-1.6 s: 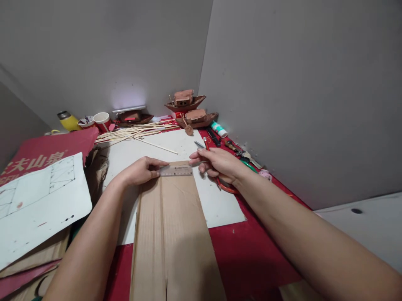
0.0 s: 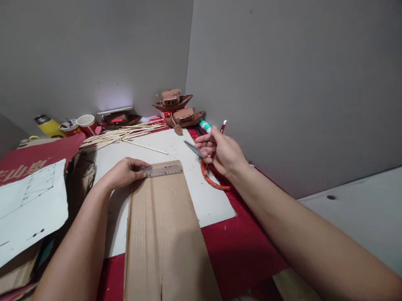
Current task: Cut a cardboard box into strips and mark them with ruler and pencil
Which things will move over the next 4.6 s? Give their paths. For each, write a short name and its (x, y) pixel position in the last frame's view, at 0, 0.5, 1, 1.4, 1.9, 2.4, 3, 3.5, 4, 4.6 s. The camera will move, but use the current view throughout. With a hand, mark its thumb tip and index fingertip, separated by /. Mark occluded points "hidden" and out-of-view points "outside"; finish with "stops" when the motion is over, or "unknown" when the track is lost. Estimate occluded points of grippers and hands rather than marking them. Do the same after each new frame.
red pencil: (217, 144) (213, 141) (215, 136) (220, 133) (225, 128) (211, 149) (173, 170) (169, 175) stops
right hand: (210, 122)/(199, 140) (224, 115)/(200, 136) (217, 115)/(201, 136) (200, 132)/(203, 133) (205, 123)/(206, 130) (184, 153)/(188, 156) (156, 174)/(164, 174) (153, 176)/(157, 178) stops

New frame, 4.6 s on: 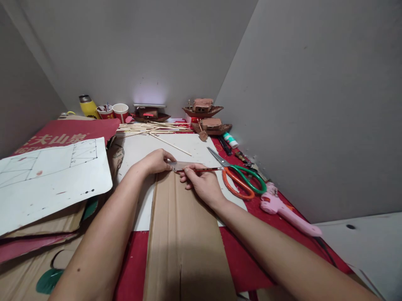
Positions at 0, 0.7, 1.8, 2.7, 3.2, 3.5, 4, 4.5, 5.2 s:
clear plastic ruler: (183, 166) (184, 165) (188, 165) (186, 157) (188, 157) (188, 157) (185, 157) (181, 158) (181, 159)
red pencil: (199, 170) (201, 170) (241, 153) (246, 151) (245, 152) (245, 153) (218, 158) (199, 162) (198, 163)
left hand: (170, 169)/(177, 166) (170, 168)/(176, 165) (175, 166)/(176, 164) (170, 154)/(174, 153) (172, 156)/(175, 153) stops
right hand: (182, 167)/(183, 172) (183, 168)/(184, 173) (222, 146)/(217, 144) (226, 144)/(221, 142) (224, 145)/(221, 143) (224, 145)/(221, 144) (199, 157)/(196, 157) (183, 162)/(183, 163) (183, 163)/(181, 164)

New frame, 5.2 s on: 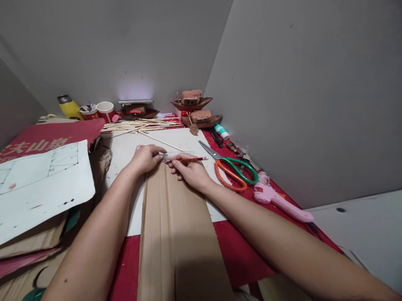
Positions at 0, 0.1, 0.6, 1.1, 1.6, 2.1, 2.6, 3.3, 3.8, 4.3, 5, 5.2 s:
clear plastic ruler: (171, 156) (172, 156) (172, 156) (172, 156) (173, 156) (172, 155) (172, 143) (184, 177) (185, 176) (183, 175) (175, 177) (172, 178)
red pencil: (187, 160) (187, 159) (188, 159) (188, 158) (189, 159) (194, 155) (228, 147) (246, 145) (242, 145) (236, 145) (217, 166) (198, 172)
left hand: (161, 157)/(166, 153) (161, 157)/(166, 153) (161, 156)/(166, 153) (162, 157)/(166, 153) (162, 156)/(166, 153) (162, 156)/(166, 152) (162, 143)/(162, 141) (166, 178)/(163, 176) (171, 177)/(168, 175) (169, 176)/(166, 175) (167, 176)/(167, 176) (166, 178)/(167, 178)
right hand: (172, 161)/(170, 162) (172, 161)/(170, 163) (172, 161)/(170, 163) (173, 160)/(171, 162) (173, 161)/(171, 163) (178, 156)/(176, 158) (211, 143)/(206, 144) (231, 136)/(222, 137) (223, 139)/(217, 139) (218, 140)/(213, 141) (194, 168)/(189, 169) (179, 181)/(179, 181)

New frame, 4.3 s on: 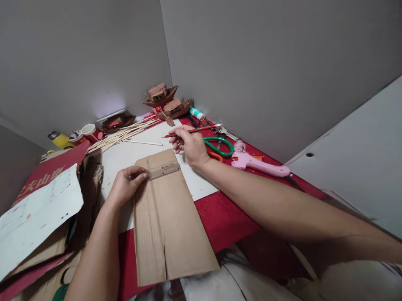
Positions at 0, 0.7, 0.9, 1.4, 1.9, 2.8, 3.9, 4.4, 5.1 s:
clear plastic ruler: (163, 170) (156, 174) (154, 175) (153, 176) (153, 176) (154, 176) (152, 167) (157, 195) (168, 195)
red pencil: (192, 130) (173, 155) (166, 164) (166, 168) (164, 169) (164, 168) (183, 145) (198, 142) (210, 148)
left hand: (148, 175)/(148, 175) (148, 175)/(150, 175) (148, 177)/(151, 177) (148, 178)/(152, 176) (148, 178)/(151, 177) (148, 178)/(152, 178) (139, 171)/(141, 174) (137, 203)/(138, 205) (150, 198)/(151, 200)
right hand: (176, 132)/(172, 134) (155, 164)/(153, 166) (153, 177)/(153, 177) (153, 180)/(154, 180) (152, 180)/(154, 182) (150, 180)/(154, 181) (164, 148)/(161, 149) (165, 144)/(164, 139) (178, 149)/(179, 150)

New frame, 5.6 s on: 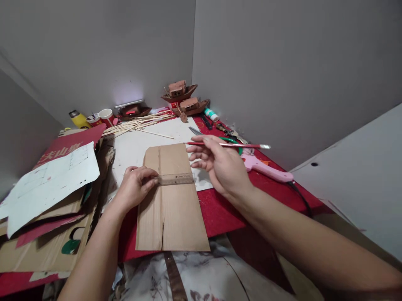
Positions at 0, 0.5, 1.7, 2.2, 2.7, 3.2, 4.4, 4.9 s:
clear plastic ruler: (174, 179) (174, 179) (173, 177) (167, 180) stops
red pencil: (227, 145) (216, 253) (216, 248) (187, 182) (181, 184) (180, 184) (179, 182) (195, 174)
right hand: (203, 140)/(196, 142) (195, 264)/(185, 235) (199, 249)/(185, 228) (162, 187)/(159, 188) (162, 187)/(166, 192) (161, 187)/(165, 193) (160, 187)/(166, 191) (171, 174)/(175, 178)

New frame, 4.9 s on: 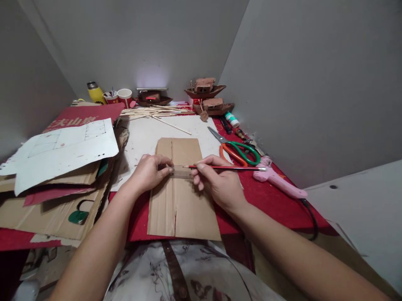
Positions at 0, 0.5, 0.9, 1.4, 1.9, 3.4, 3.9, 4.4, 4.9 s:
clear plastic ruler: (183, 172) (191, 188) (192, 187) (192, 187) (189, 187) (186, 184) (149, 161) (168, 156) (165, 157)
red pencil: (225, 168) (294, 195) (287, 199) (236, 209) (208, 202) (234, 205) (214, 219) (213, 218) (228, 205)
left hand: (172, 170)/(174, 170) (170, 187)/(171, 188) (172, 186)/(174, 186) (173, 185)/(175, 185) (173, 186)/(175, 186) (169, 181)/(172, 182) (152, 157)/(147, 155) (167, 155)/(165, 146) (157, 164)/(150, 153)
right hand: (197, 164)/(199, 169) (255, 178)/(250, 180) (247, 181)/(242, 183) (199, 200)/(198, 202) (183, 196)/(182, 202) (203, 187)/(192, 188) (201, 208)/(198, 192) (202, 208)/(197, 191) (210, 190)/(203, 174)

